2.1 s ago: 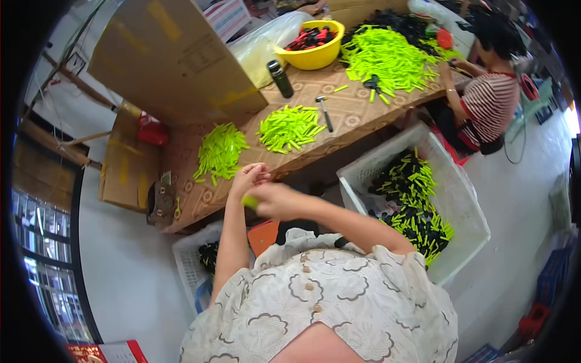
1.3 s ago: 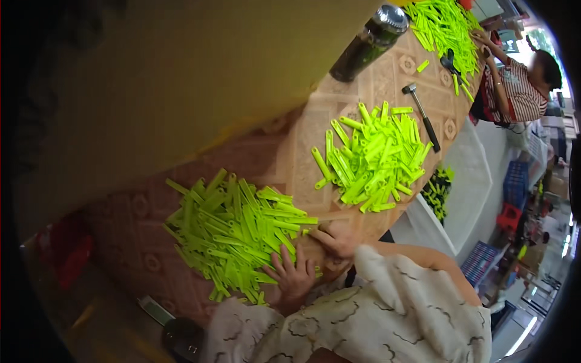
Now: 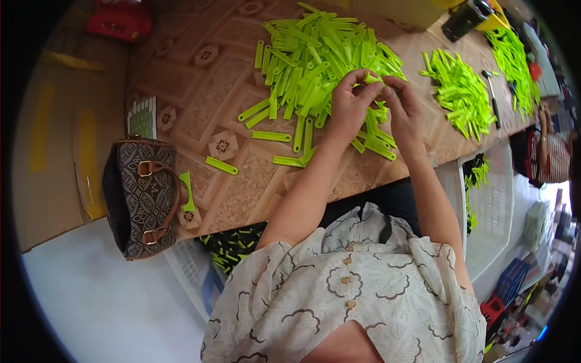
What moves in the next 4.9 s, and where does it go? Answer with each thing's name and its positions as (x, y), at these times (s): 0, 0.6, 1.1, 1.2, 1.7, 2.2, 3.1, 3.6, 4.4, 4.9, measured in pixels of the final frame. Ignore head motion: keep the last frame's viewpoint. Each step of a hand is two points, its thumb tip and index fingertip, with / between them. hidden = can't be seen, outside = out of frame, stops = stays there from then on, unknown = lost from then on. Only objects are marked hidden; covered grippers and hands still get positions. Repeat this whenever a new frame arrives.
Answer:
lime green plastic handle piece: (373, 79) (416, 74) hidden hidden hidden hidden hidden hidden hidden hidden
lime green plastic strip: hidden (357, 78) (386, 105) (377, 97) (369, 90) (360, 101) (414, 100) (430, 110) (418, 105) (408, 107)
lime green plastic strip: hidden hidden hidden hidden hidden hidden (427, 106) (438, 111) (423, 112) (419, 120)
left hand: (381, 81)/(377, 76) (347, 66)/(342, 58) (377, 96)/(373, 89) (365, 86)/(364, 80) (357, 93)/(354, 82) (350, 91)/(346, 84) (419, 108)/(412, 90) (433, 119)/(428, 102) (424, 113)/(420, 101) (419, 111)/(419, 101)
right hand: (387, 90)/(387, 81) (427, 82)/(421, 72) (463, 92)/(461, 80) (481, 92)/(482, 82) (393, 64)/(394, 58) (402, 77)/(403, 73) (430, 117)/(430, 108) (440, 126)/(441, 113) (425, 124)/(428, 115) (422, 131)/(415, 124)

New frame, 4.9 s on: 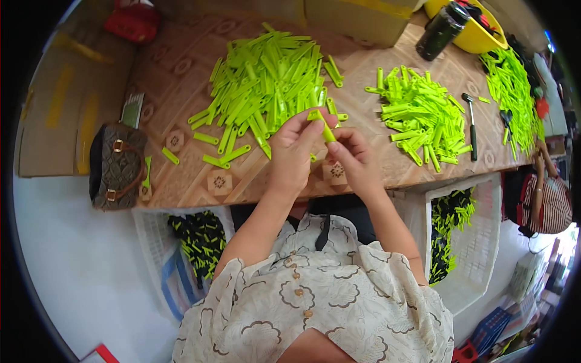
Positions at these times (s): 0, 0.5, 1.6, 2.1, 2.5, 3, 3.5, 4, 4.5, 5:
lime green plastic strip: (314, 117) (342, 113) (337, 116) hidden hidden hidden hidden hidden hidden hidden
lime green plastic strip: (327, 132) (353, 134) (345, 116) (288, 144) hidden hidden hidden hidden hidden hidden
lime green plastic strip: hidden hidden hidden hidden (334, 110) (310, 132) (302, 134) (303, 135) (311, 137) (301, 141)
lime green plastic strip: hidden hidden hidden hidden (301, 117) (301, 121) (305, 125) (316, 131) (322, 137) (316, 143)
left hand: (320, 121)/(327, 112) (346, 119)/(346, 111) (338, 127)/(338, 107) (256, 131)/(227, 112) (296, 117)/(286, 100) (303, 128)/(308, 116) (304, 133)/(310, 119) (317, 141)/(315, 124) (323, 145)/(318, 126) (297, 124)/(306, 119)
right hand: (332, 144)/(329, 137) (345, 146)/(351, 129) (328, 138)/(330, 124) (305, 155)/(302, 143) (331, 125)/(328, 111) (321, 139)/(318, 125) (323, 141)/(320, 121) (325, 145)/(320, 127) (331, 149)/(329, 134) (333, 134)/(322, 126)

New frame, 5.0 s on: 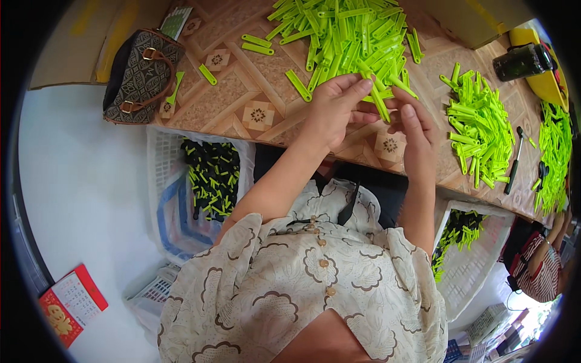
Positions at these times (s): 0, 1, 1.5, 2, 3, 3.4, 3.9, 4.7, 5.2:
lime green plastic strip: (379, 103) (368, 116) (390, 127) (380, 134) stops
lime green plastic strip: (380, 110) (360, 125) (374, 110) hidden hidden hidden hidden hidden hidden
lime green plastic strip: hidden hidden hidden hidden hidden hidden (405, 70) (396, 84) (382, 89)
left hand: (369, 82)/(377, 80) (361, 103)/(369, 97) (373, 118)/(370, 109) (366, 112)/(367, 102) (322, 69)/(317, 54) (321, 63)/(320, 55) (325, 67)/(328, 58) (387, 99)/(392, 94) (378, 98)/(387, 89)
right hand: (403, 108)/(392, 95) (376, 130)/(379, 119) (408, 128)/(411, 118) (418, 96)/(420, 90) (390, 67)/(392, 54) (366, 78)/(380, 75) (399, 77)/(405, 73) (407, 72)/(396, 70) (383, 104)/(388, 84)

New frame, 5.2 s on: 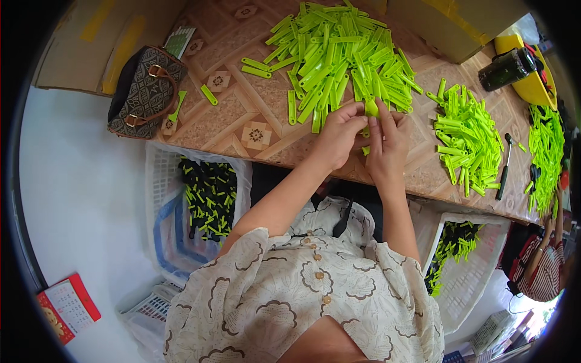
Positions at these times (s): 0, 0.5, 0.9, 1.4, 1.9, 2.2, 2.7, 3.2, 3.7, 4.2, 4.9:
lime green plastic strip: (371, 108) (370, 106) (369, 107) (367, 112) (368, 119) (359, 126) (368, 127) (371, 132) (370, 133) (373, 129) (380, 133)
left hand: (368, 116)/(376, 107) (364, 110)/(373, 112) (364, 112)/(373, 110) (362, 116)/(368, 102) (365, 124)/(371, 110) (362, 130)/(368, 118) (359, 118)/(366, 111) (361, 122)/(367, 114) (361, 123)/(364, 117) (368, 129)/(370, 114) (372, 129)/(375, 112)

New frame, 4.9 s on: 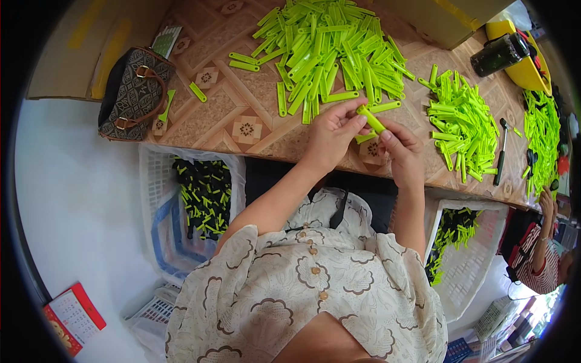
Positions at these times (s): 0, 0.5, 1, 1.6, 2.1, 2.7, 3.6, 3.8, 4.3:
lime green plastic strip: (372, 121) (398, 126) (362, 136) (387, 126) (392, 132) hidden hidden hidden hidden
lime green plastic strip: hidden hidden (351, 131) (346, 140) (346, 149) stops
lime green plastic strip: hidden hidden hidden hidden hidden (372, 104) (356, 121) (357, 120) (356, 130)
left hand: (363, 117)/(366, 100) (357, 138)/(360, 129) (357, 134)/(359, 123) (331, 137)/(339, 131) (351, 130)/(352, 117) (358, 108)/(361, 104) (355, 127)/(361, 111) (356, 127)/(362, 111) (350, 123)/(354, 111)
right hand: (383, 132)/(379, 121) (407, 133)/(398, 126) (376, 143)/(368, 137) (402, 135)/(403, 127) (395, 110)/(395, 101) (379, 119)/(381, 109) (370, 136)/(370, 121) stops

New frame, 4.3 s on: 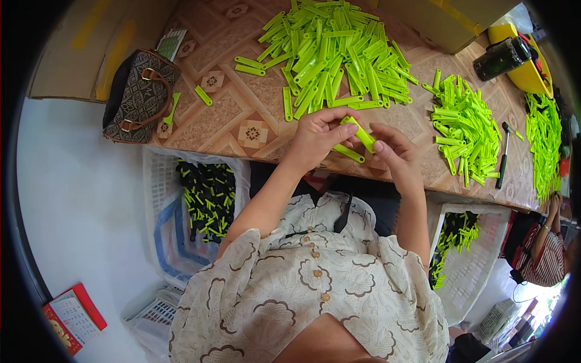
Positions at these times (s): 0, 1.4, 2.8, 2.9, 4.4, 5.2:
lime green plastic strip: (361, 134) (357, 130) (364, 133) (364, 133) (369, 124) (373, 141)
left hand: (355, 128)/(359, 116) (348, 124)/(353, 112) (353, 127)/(357, 118) (353, 127)/(356, 118) (365, 129)/(360, 112) (313, 108)/(311, 99)
right hand: (376, 142)/(372, 127) (369, 144)/(369, 127) (376, 139)/(369, 131) (376, 139)/(369, 131) (383, 136)/(385, 128) (372, 107)/(375, 99)

